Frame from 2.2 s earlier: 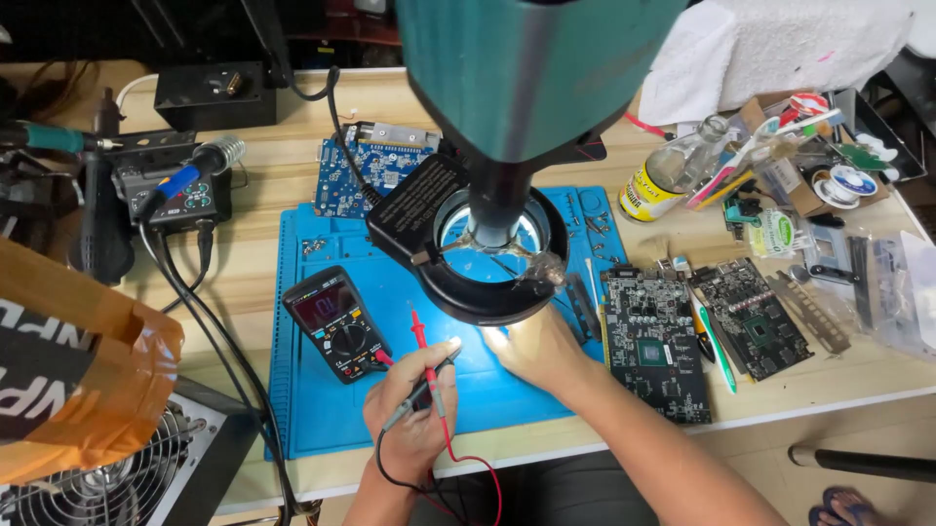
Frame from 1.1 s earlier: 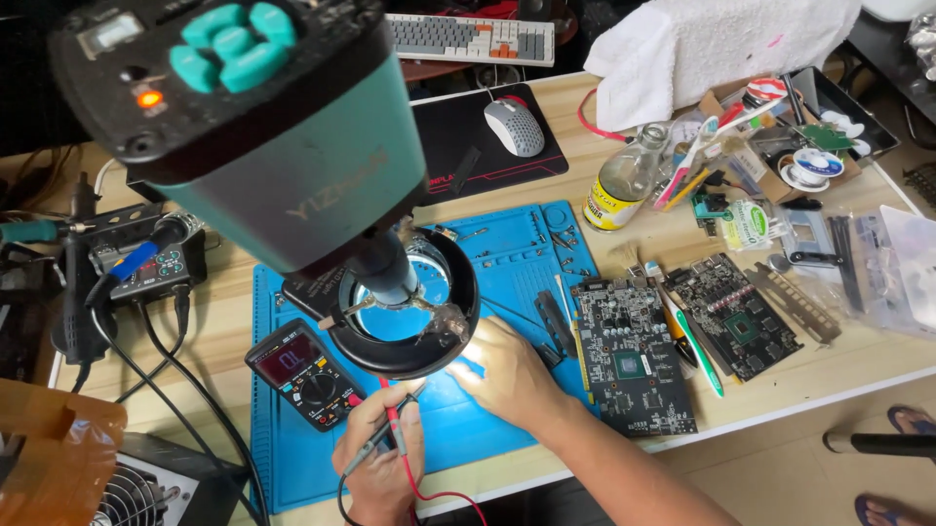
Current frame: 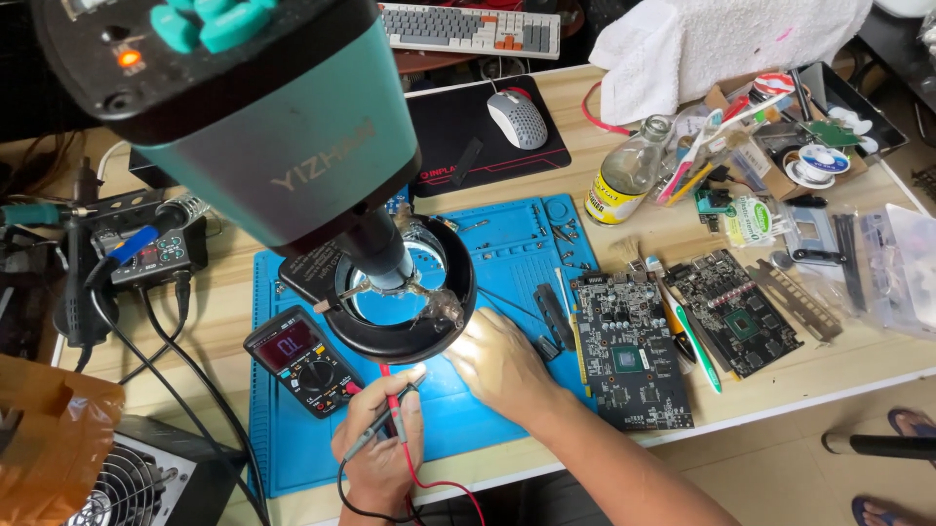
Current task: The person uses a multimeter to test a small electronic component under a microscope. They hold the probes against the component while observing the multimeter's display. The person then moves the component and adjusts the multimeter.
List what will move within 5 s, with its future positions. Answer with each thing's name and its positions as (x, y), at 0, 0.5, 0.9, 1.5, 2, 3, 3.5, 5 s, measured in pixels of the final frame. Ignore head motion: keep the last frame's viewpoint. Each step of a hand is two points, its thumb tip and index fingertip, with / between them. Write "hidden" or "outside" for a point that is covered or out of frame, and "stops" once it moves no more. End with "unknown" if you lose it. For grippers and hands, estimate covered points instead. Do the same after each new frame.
red multimeter probe: (392, 400) (392, 396) (392, 394) (393, 397) (418, 395) (487, 355) stops
black multimeter probe: (380, 421) (380, 421) (379, 423) (381, 421) (397, 416) (397, 384) (404, 381) (406, 379)
left hand: (414, 395)/(403, 377) (414, 395)/(402, 378) (414, 396)/(404, 377) (416, 397)/(404, 378) (430, 402)/(433, 393) (419, 374)/(425, 379) (424, 373)/(430, 377) (424, 372)/(431, 356)
right hand: (451, 345)/(459, 356) (448, 349)/(438, 346) (454, 349)/(457, 348) (450, 344)/(455, 348) (447, 365)/(443, 373) (479, 358)/(477, 361) (473, 362)/(483, 366) (472, 362)/(485, 368)

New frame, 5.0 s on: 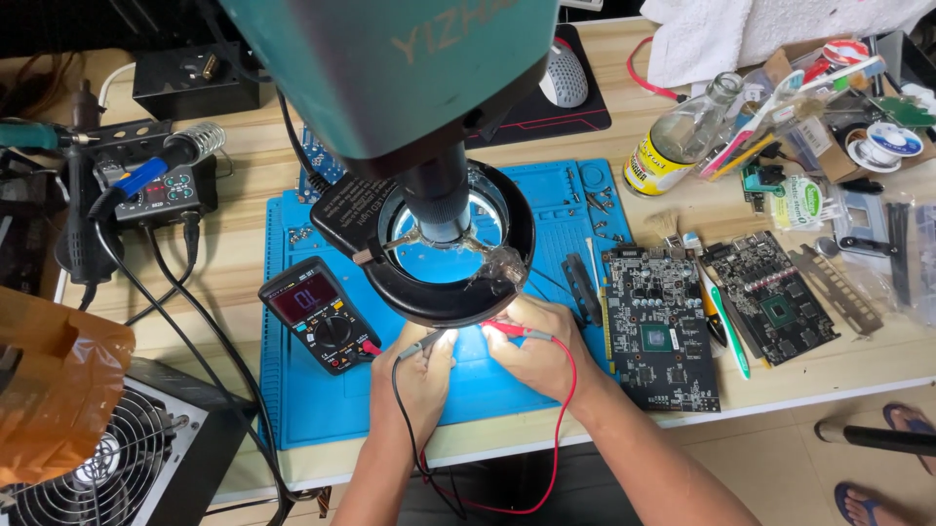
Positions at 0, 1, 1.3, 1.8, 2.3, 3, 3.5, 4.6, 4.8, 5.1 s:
left hand: (445, 336)/(452, 320) (445, 337)/(449, 341) (445, 338)/(448, 350) (445, 339)/(447, 349) (445, 337)/(450, 343) (443, 335)/(449, 337) (444, 334)/(451, 323) (445, 338)/(445, 351) (445, 338)/(450, 345) (446, 338)/(449, 342)

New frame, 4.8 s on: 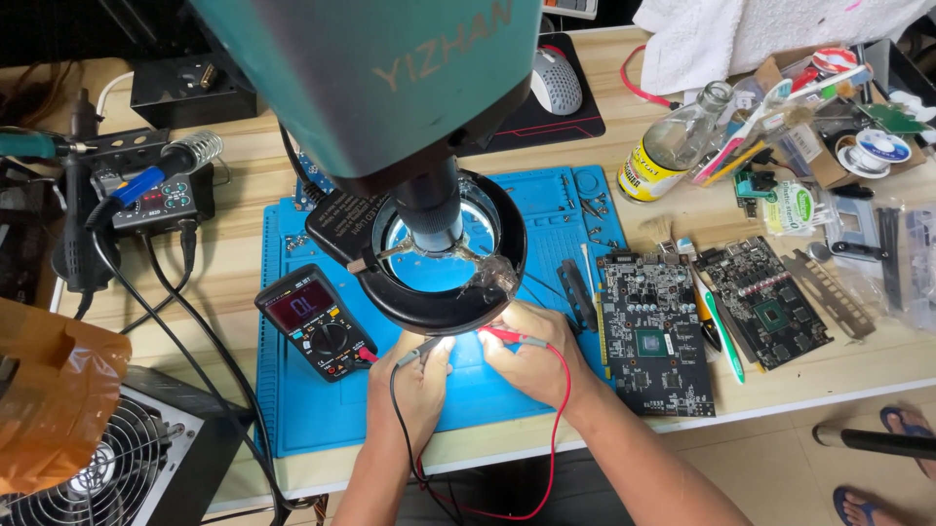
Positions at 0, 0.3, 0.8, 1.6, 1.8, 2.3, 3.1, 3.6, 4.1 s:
left hand: (441, 344)/(446, 351) (443, 344)/(445, 348) (441, 344)/(447, 353) (444, 344)/(452, 337) (444, 344)/(452, 336) (443, 345)/(451, 335) (442, 344)/(450, 342) (443, 345)/(449, 345) (443, 343)/(451, 326)
right hand: (491, 333)/(505, 340) (490, 334)/(505, 341) (490, 336)/(502, 342) (489, 338)/(481, 331) (489, 339)/(481, 332) (488, 339)/(480, 332) (490, 340)/(481, 333) (490, 338)/(495, 340) (490, 339)/(484, 335)

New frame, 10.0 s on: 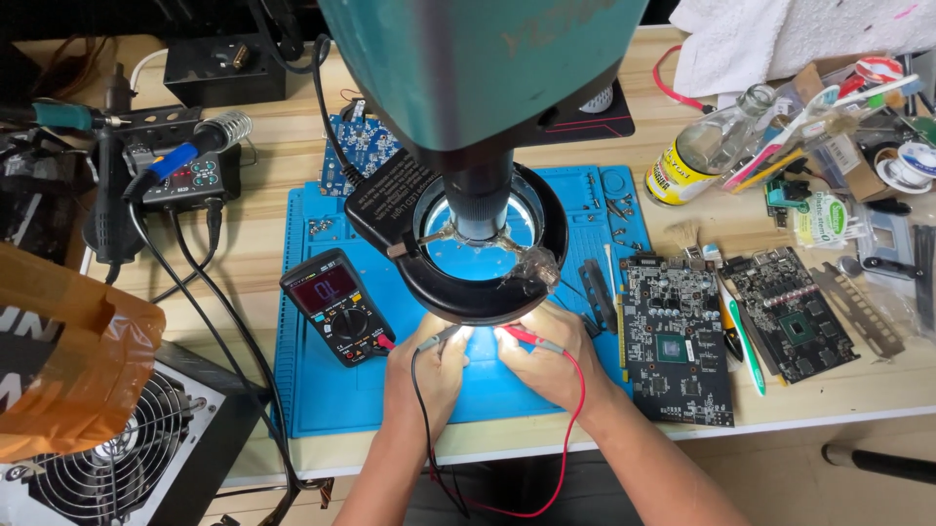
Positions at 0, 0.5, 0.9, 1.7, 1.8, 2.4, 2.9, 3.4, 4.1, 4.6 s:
right hand: (508, 331)/(512, 336) (516, 326)/(532, 338) (510, 332)/(503, 328) (509, 331)/(516, 334) (511, 330)/(531, 339) (509, 329)/(518, 334) (509, 330)/(524, 339) stops

